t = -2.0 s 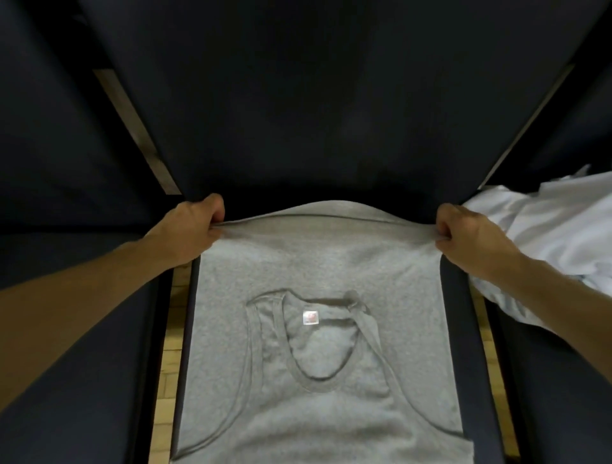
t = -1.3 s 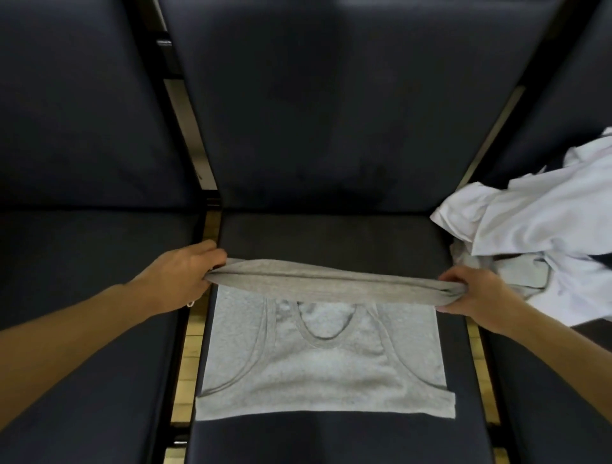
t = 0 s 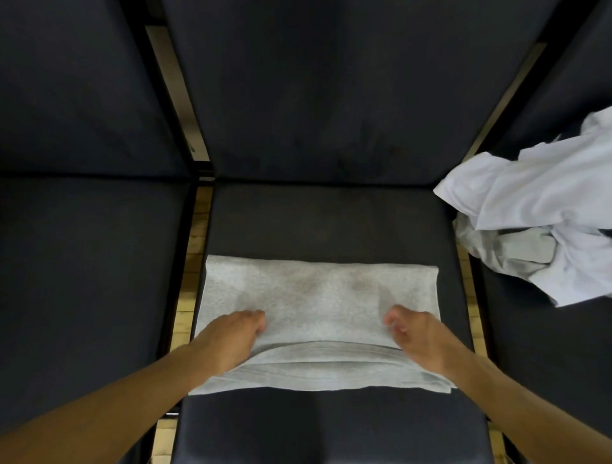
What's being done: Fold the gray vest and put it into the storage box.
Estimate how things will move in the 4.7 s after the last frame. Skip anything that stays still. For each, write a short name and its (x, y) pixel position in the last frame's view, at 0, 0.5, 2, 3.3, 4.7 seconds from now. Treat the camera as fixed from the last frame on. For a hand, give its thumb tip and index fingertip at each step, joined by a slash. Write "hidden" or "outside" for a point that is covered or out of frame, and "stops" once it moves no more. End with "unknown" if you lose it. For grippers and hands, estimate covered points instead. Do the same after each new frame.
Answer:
left hand: (260, 333)/(261, 332) (268, 360)/(271, 368) (283, 294)/(279, 287) unknown
right hand: (390, 324)/(388, 328) (393, 360)/(392, 371) (358, 288)/(365, 291) unknown

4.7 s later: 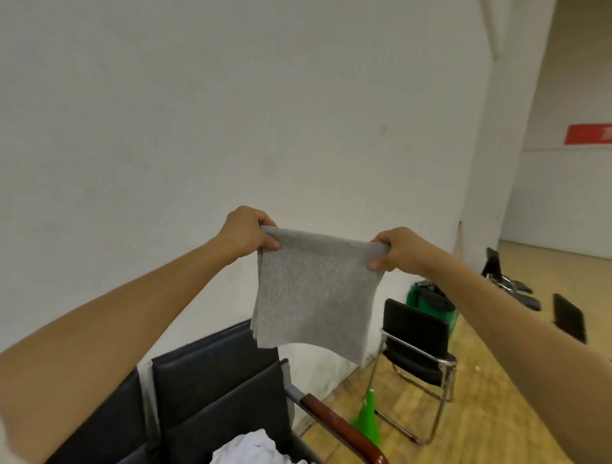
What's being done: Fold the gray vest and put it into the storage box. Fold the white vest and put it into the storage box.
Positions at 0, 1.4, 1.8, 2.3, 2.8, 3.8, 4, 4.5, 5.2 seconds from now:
gray vest: (316, 292) outside outside outside outside outside outside hidden hidden
white vest: (249, 450) (249, 450) (249, 450) (249, 450) (249, 450) (249, 450) (249, 450) (249, 450) outside
left hand: (281, 249)/(280, 234) outside outside outside outside outside outside outside outside
right hand: (368, 265)/(369, 256) outside outside outside outside outside outside outside/(410, 459) outside

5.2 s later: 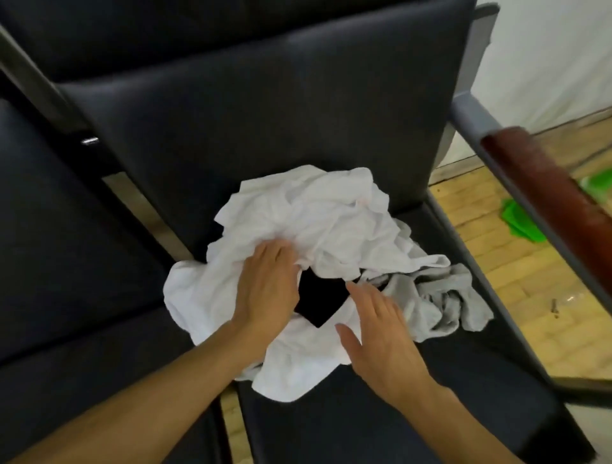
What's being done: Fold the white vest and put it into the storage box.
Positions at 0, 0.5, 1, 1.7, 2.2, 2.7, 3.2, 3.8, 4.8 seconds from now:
left hand: (292, 279)/(291, 270) outside unknown
right hand: (338, 332)/(347, 288) (147, 180)/(170, 177) unknown

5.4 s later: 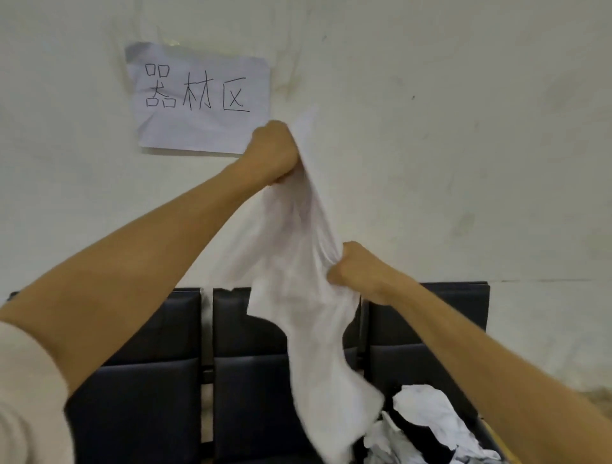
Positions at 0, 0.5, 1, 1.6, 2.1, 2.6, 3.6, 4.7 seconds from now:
white vest: (301, 292) (281, 320) (321, 249) (321, 273) (319, 272) (307, 304) (276, 317) (317, 414)
left hand: (290, 149)/(292, 160) (289, 186)/(291, 214) (270, 279)/(266, 319) (239, 212)/(247, 195) (210, 187)/(210, 175) (208, 207)/(196, 210) (149, 222)/(152, 205) (199, 371)/(197, 370)
right hand: (333, 282)/(321, 278) (310, 229)/(319, 225) (348, 163)/(367, 161) (367, 206)/(362, 201) (407, 261)/(382, 248) (395, 251)/(393, 251) (400, 257)/(397, 249) (408, 360)/(412, 361)

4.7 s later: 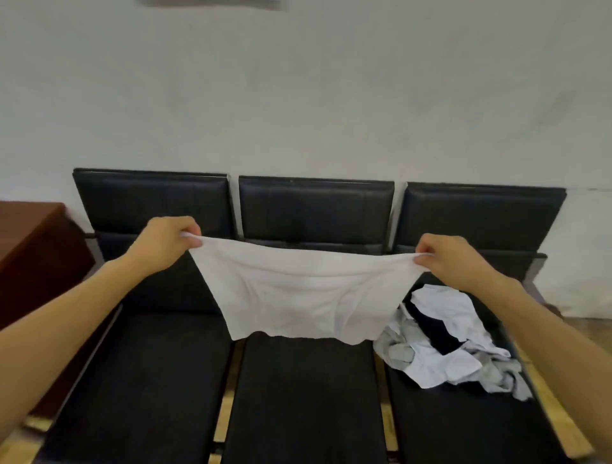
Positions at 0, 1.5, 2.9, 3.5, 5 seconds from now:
white vest: (306, 292) (304, 372) (297, 393) (298, 413) (299, 410)
left hand: (202, 242)/(201, 241) (260, 352)/(244, 348) (240, 410)/(244, 405) (241, 416)/(237, 409) (243, 348)/(244, 347)
right hand: (413, 258)/(417, 260) (349, 339)/(356, 325) (329, 439)/(329, 408) (328, 436)/(331, 418) (359, 378)/(364, 374)

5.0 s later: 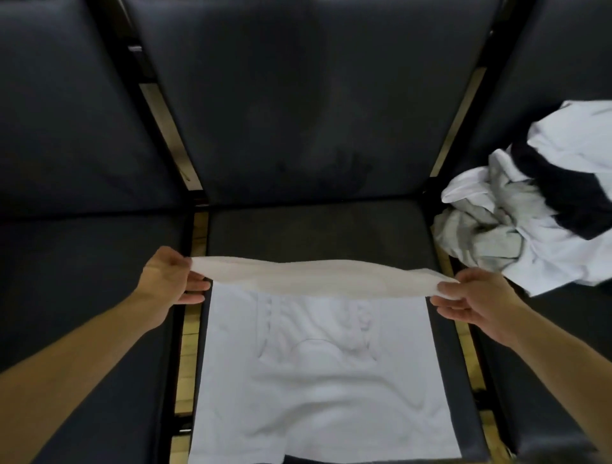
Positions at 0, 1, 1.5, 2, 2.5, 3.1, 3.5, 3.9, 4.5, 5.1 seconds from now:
white vest: (320, 354) (323, 395) (322, 411) (316, 403) (323, 336) (319, 330) (315, 327) (318, 321) (306, 288) hidden
left hand: (192, 262)/(194, 260) (160, 427)/(162, 431) (173, 436)/(167, 427) (305, 416)/(278, 358) (290, 308)/(278, 262) (301, 315)/(284, 262) (293, 309)/(268, 307) (303, 302)/(306, 292) (267, 263)/(250, 223) unknown
right hand: (438, 291)/(447, 283) (492, 434)/(489, 432) outside/(484, 462) (341, 385)/(340, 328) (347, 331)/(379, 300) (349, 301)/(370, 297) (348, 307)/(358, 314) (347, 304)/(351, 306) (369, 260)/(355, 256) unknown

